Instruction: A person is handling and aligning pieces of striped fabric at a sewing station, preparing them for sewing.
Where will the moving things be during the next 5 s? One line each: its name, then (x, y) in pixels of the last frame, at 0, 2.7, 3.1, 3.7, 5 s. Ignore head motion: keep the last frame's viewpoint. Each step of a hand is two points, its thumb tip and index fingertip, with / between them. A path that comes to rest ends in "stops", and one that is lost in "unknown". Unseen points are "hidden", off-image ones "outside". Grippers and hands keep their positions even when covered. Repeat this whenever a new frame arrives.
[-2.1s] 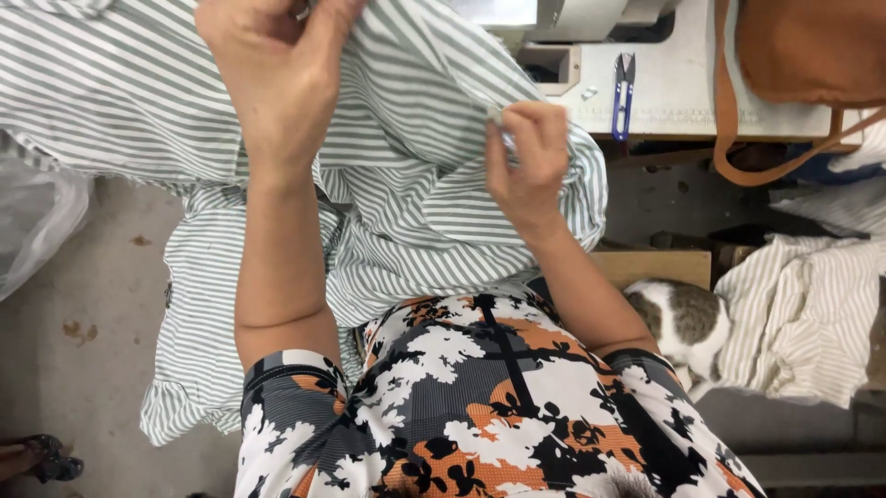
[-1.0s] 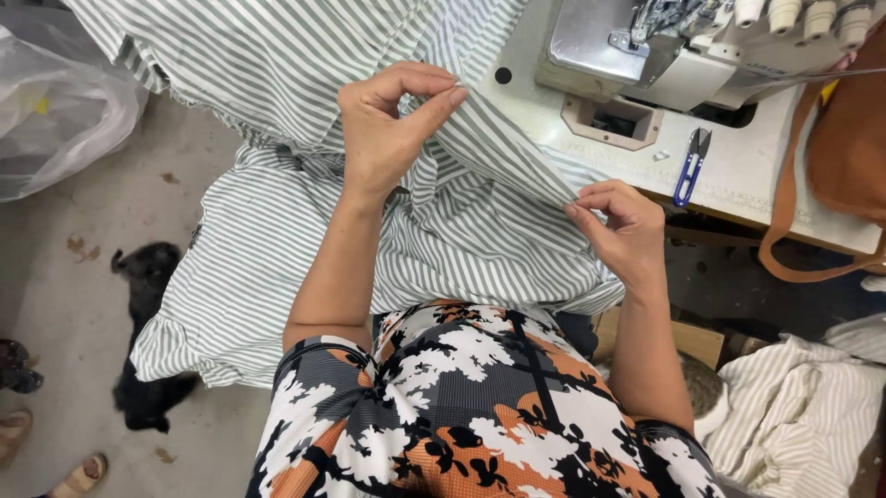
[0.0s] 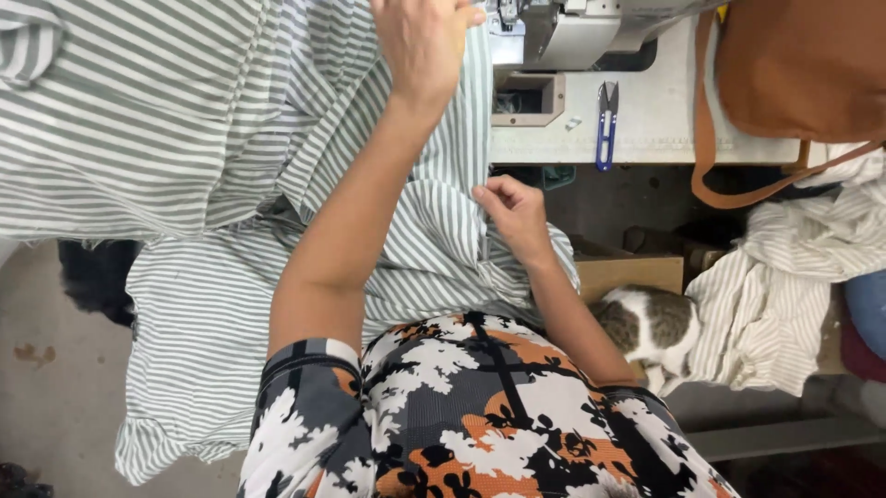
green and white striped garment: (429, 180) (414, 171) (411, 186) (396, 193) (407, 165)
right hand: (477, 190)/(480, 199) (462, 261)/(482, 279) (468, 245)/(469, 246) (441, 277)/(438, 270) (488, 132)/(486, 126)

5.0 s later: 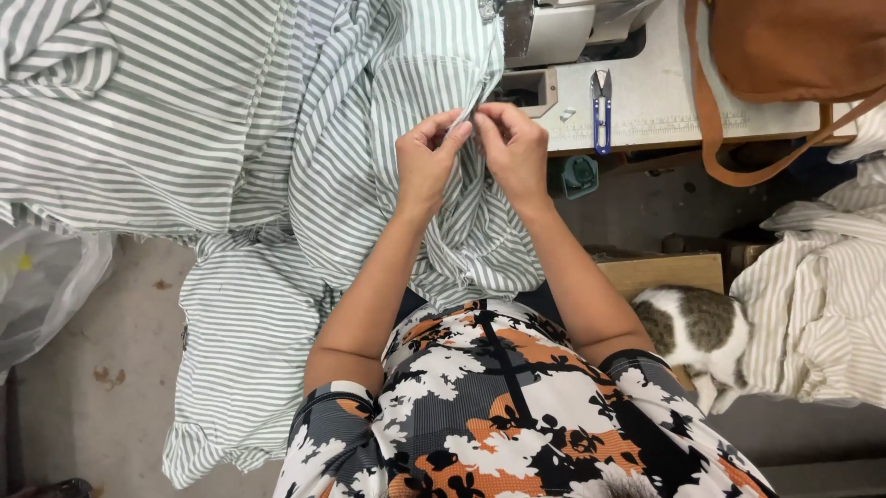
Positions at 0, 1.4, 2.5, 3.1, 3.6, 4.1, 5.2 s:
left hand: (470, 121)/(462, 108) (444, 80)/(449, 85) (480, 77)/(484, 96) (490, 84)/(498, 73) (486, 44)/(497, 44) (478, 60)/(491, 29) (387, 150)/(351, 123)
right hand: (481, 114)/(479, 108) (450, 104)/(440, 100) (488, 148)/(488, 157) (488, 166)/(477, 173) (489, 132)/(488, 148) (492, 120)/(478, 121) (491, 214)/(489, 220)

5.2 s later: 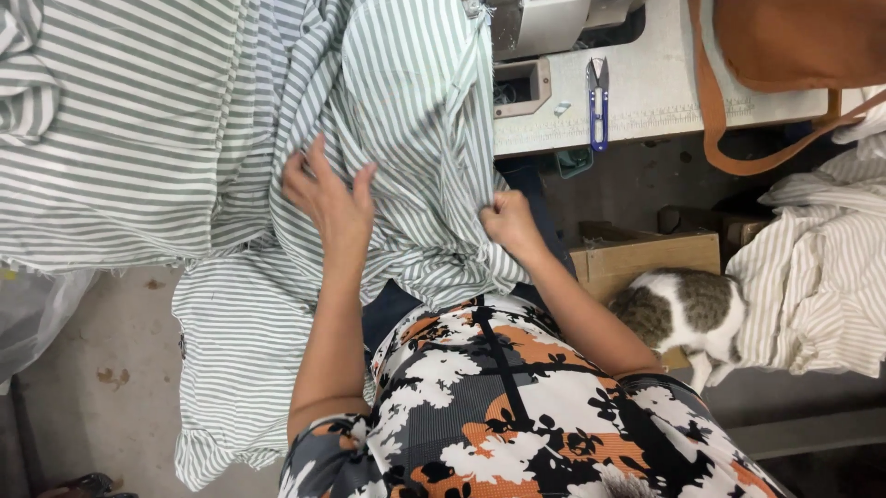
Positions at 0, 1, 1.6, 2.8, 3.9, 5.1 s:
green and white striped garment: (401, 159) (413, 168) (403, 163) (409, 143) (402, 157) (409, 166)
left hand: (372, 160)/(331, 137) (402, 130)/(404, 117) (448, 177)/(467, 164) (453, 67)/(475, 38) (481, 159)/(472, 143) (477, 235)/(455, 221)
right hand: (485, 212)/(483, 219) (483, 137)/(477, 134) (471, 92)/(478, 97) (481, 66)/(480, 88) (483, 109)/(483, 111) (504, 213)/(508, 206)

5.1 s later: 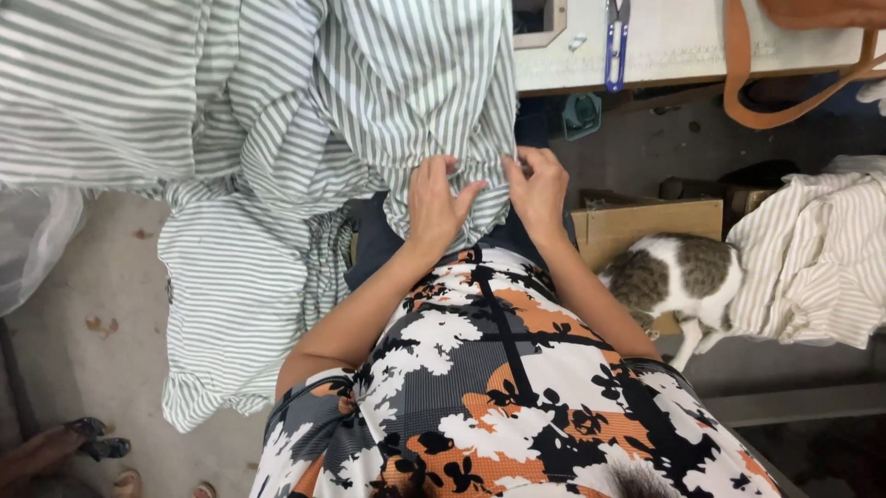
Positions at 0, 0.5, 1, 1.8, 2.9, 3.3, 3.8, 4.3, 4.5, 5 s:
green and white striped garment: (408, 104) (391, 140) (372, 156) (375, 152) (387, 152) (388, 153) (385, 133) (384, 111) (399, 101) (398, 92)
left hand: (477, 182)/(455, 166) (421, 194)/(425, 196) (416, 175)/(416, 177) (441, 200)/(432, 200) (447, 201)/(454, 202) (450, 199)/(455, 197) (459, 201)/(444, 202) (463, 209)/(466, 204) (465, 203)/(470, 200) (463, 201)/(476, 200)
right hand: (507, 161)/(511, 153) (483, 198)/(489, 198) (463, 203)/(466, 199) (466, 205)/(468, 204) (465, 199)/(465, 198) (466, 196)/(466, 196) (474, 200)/(451, 196) (471, 98)/(469, 93) (491, 94)/(489, 97) outside/(501, 1)

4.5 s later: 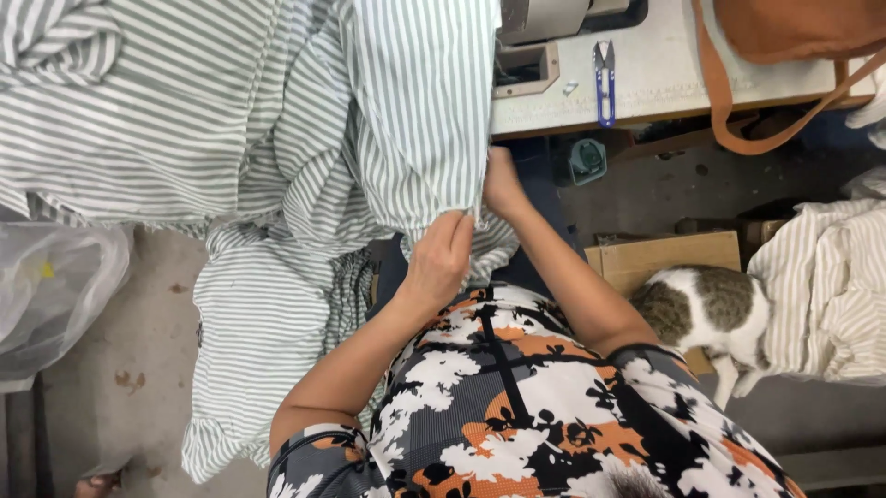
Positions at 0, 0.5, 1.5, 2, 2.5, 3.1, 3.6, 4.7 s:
green and white striped garment: (408, 138) (406, 128) (405, 127) (413, 119) (408, 110) (409, 114) (408, 111) (417, 105)
left hand: (469, 222)/(473, 218) (468, 223)/(480, 221) (473, 224)/(478, 223) (481, 146)/(482, 127) (482, 47)/(488, 19) (476, 30)/(488, 5) (401, 142)/(398, 135) (425, 49)/(421, 59)
right hand: (491, 132)/(489, 135) (497, 40)/(490, 50) (487, 40)/(489, 51) (487, 65)/(486, 79) (487, 70)/(484, 83) (485, 39)/(489, 60) (485, 48)/(483, 55) (481, 55)/(483, 65)

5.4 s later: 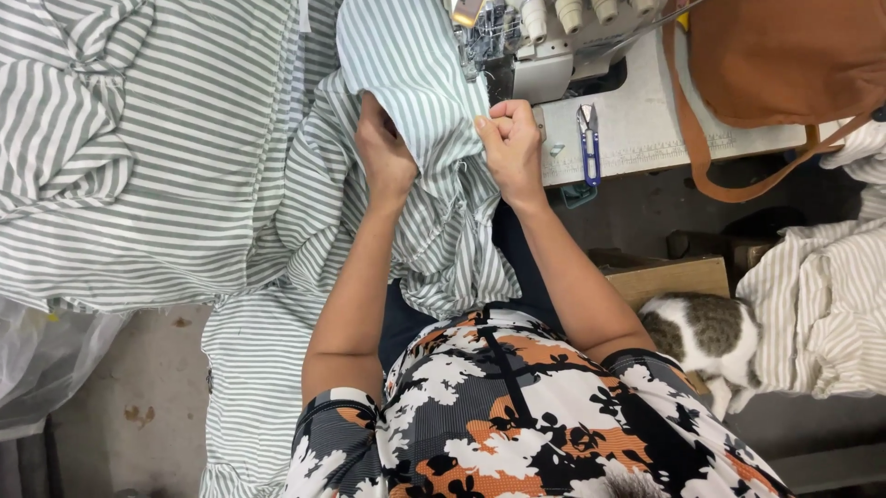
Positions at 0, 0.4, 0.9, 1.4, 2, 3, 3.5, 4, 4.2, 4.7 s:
green and white striped garment: (422, 173) (426, 178) (413, 185) (414, 183) (414, 186) (411, 187) (413, 184) (409, 191) (405, 193) (402, 195)
left hand: (414, 107)/(396, 88) (426, 103)/(389, 79) (452, 170)/(442, 174) (394, 106)/(391, 127) (399, 125)/(392, 142) (493, 213)/(462, 203) (456, 199)/(452, 202) (455, 200)/(443, 204) (451, 200)/(446, 193) (465, 201)/(467, 195)
right hand: (482, 119)/(492, 117) (482, 109)/(493, 111) (484, 119)/(478, 140) (482, 135)/(502, 165) (478, 167)/(481, 175) (490, 199)/(471, 191) (494, 192)/(504, 177) (481, 205)/(480, 197) (479, 205)/(475, 199) (477, 205)/(472, 199)

